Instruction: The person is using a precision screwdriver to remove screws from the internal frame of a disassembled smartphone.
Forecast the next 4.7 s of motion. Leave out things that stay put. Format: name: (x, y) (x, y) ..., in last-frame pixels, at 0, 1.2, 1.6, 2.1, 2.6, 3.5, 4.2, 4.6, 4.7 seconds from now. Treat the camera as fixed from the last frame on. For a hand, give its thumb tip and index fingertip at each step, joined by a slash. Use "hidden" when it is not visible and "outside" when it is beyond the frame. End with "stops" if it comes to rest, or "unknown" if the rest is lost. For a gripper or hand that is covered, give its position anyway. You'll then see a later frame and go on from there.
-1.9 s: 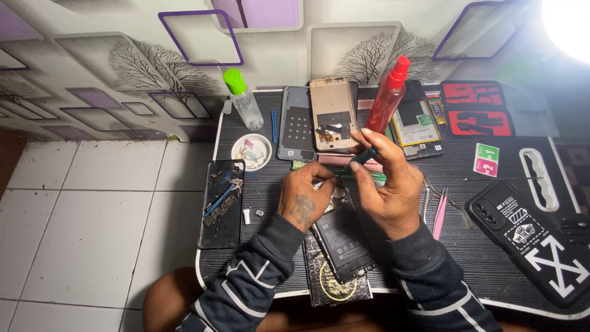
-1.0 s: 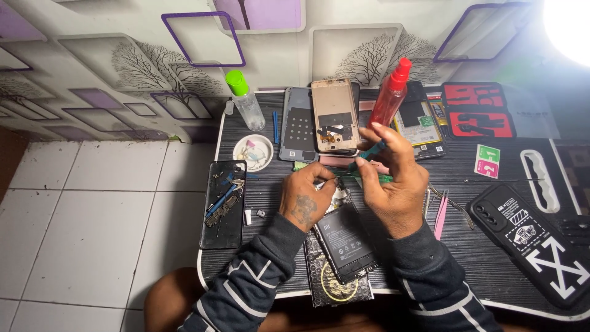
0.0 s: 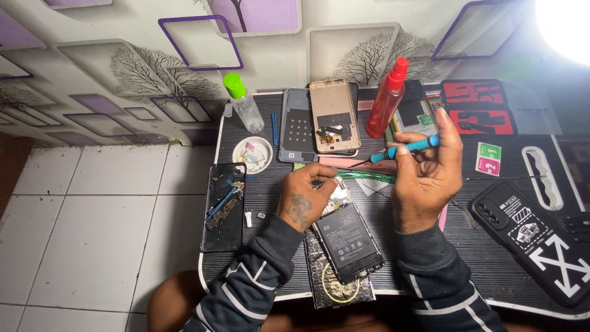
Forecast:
blue precision screwdriver: (395, 152) (391, 155) (390, 156) (384, 159) (382, 161) (395, 154) stops
left hand: (333, 180)/(337, 175) (333, 180)/(340, 174) (331, 179)/(338, 173) (331, 178)/(338, 174) (331, 179)/(338, 173) (331, 172)/(346, 160) (343, 180)/(345, 167) stops
right hand: (402, 144)/(441, 112) (395, 147)/(432, 115) (394, 149)/(430, 118) (388, 151)/(418, 120) (385, 152)/(415, 122) (404, 147)/(445, 114) stops

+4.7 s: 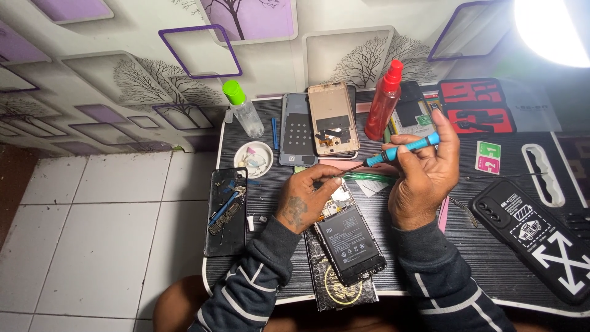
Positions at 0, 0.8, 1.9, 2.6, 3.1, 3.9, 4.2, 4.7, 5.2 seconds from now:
blue precision screwdriver: (393, 153) (390, 156) (388, 156) (384, 157) (377, 156) (387, 155) stops
left hand: (341, 178)/(342, 171) (340, 179)/(339, 177) (340, 178)/(339, 176) (339, 178)/(339, 177) (340, 179)/(340, 178) (333, 176)/(338, 170) (330, 182)/(331, 166) (330, 183)/(327, 160) (329, 180)/(345, 171)
right hand: (402, 146)/(441, 113) (396, 149)/(437, 115) (394, 149)/(434, 114) (384, 148)/(438, 113) (374, 154)/(432, 115) (385, 148)/(447, 114) stops

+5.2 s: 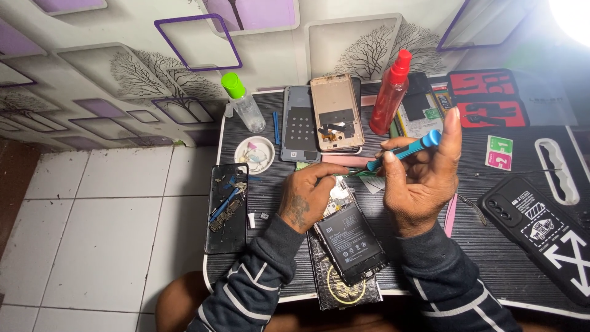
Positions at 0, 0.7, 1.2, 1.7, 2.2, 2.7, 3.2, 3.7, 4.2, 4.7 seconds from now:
blue precision screwdriver: (393, 156) (393, 157) (391, 157) (386, 157) (382, 157) (381, 158) (381, 157) (379, 157) (373, 160) (359, 167)
left hand: (331, 177)/(347, 168) (335, 180)/(343, 173) stops
right hand: (389, 146)/(457, 108) (389, 151)/(455, 114) (387, 153)/(449, 114) (379, 155)/(436, 117) (377, 154)/(431, 116) (378, 153)/(428, 113) (375, 154)/(425, 117) (374, 154)/(421, 117) (366, 160)/(402, 125) (357, 166)/(364, 145)

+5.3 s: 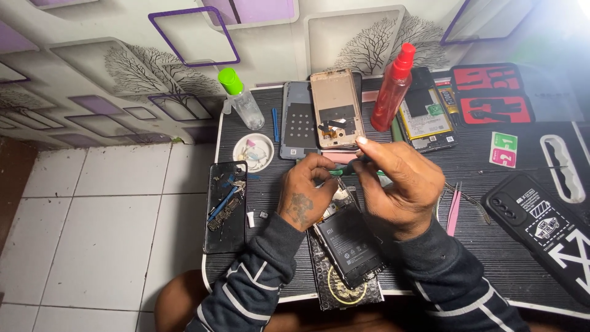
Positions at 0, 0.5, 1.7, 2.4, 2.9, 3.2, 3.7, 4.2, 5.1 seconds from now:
left hand: (332, 182)/(336, 170) (329, 181)/(336, 163) (331, 182)/(335, 161) (331, 183)/(334, 158) (332, 183)/(334, 156) (331, 184)/(334, 154) (332, 183)/(334, 152) (331, 184)/(333, 150) (330, 185)/(328, 146)
right hand: (353, 158)/(359, 144) (365, 155)/(362, 137) (357, 155)/(351, 139) (354, 153)/(353, 141) (358, 154)/(352, 136) (363, 153)/(360, 130) (356, 151)/(361, 134) (359, 151)/(360, 141) (365, 149)/(362, 130)

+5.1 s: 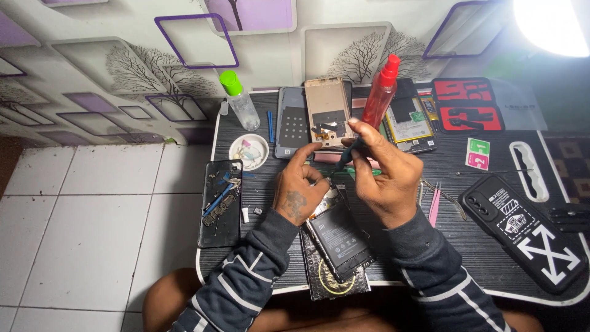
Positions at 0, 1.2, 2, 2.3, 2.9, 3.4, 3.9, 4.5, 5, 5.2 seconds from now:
blue precision screwdriver: (346, 157) (349, 162) (388, 152) (363, 164) (353, 176) (354, 177) (353, 176) (352, 176) (353, 174) (355, 168)
left hand: (321, 182)/(320, 146) (321, 182)/(321, 145) (319, 181)/(322, 144) (321, 182)/(322, 142) (327, 185)/(324, 143) (328, 183)/(324, 142) (328, 183)/(324, 142) (328, 182)/(328, 147) (330, 183)/(333, 161) (329, 185)/(330, 175)
right hand: (355, 146)/(353, 128) (348, 147)/(351, 130) (390, 135)/(379, 120) (346, 168)/(341, 160) (336, 187)/(339, 186) (337, 182)/(341, 185) (337, 181)/(340, 185) (339, 182)/(338, 186) (345, 184)/(345, 188) (353, 176)/(352, 182)

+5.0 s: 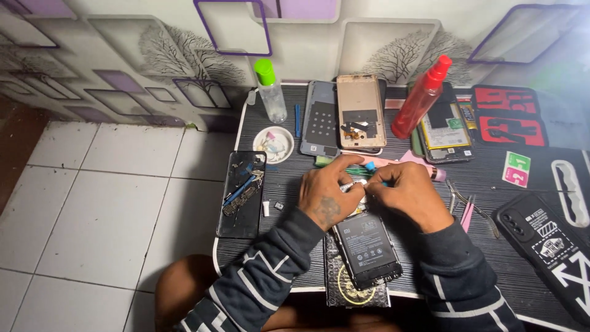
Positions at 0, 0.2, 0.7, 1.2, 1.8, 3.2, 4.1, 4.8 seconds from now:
blue precision screwdriver: (381, 179) (384, 173) (402, 170) (375, 156) (317, 159) (430, 159) (447, 167) (441, 169)
opened smartphone with exposed black battery: (364, 238) (361, 238) (363, 241) (352, 238) (352, 238) (366, 239) stops
left hand: (357, 186)/(362, 163) (355, 187)/(358, 177) (360, 189)/(359, 185) (230, 131)/(234, 121) (231, 128)/(235, 121) (363, 180)/(364, 170) (369, 182)/(369, 185) (368, 182)/(367, 185)
right hand: (371, 188)/(371, 192) (381, 181)/(379, 187) (401, 168)/(394, 143) (386, 141)/(406, 127) (326, 152)/(330, 140) (460, 155)/(485, 112) (477, 161)/(517, 130) (473, 161)/(500, 132)

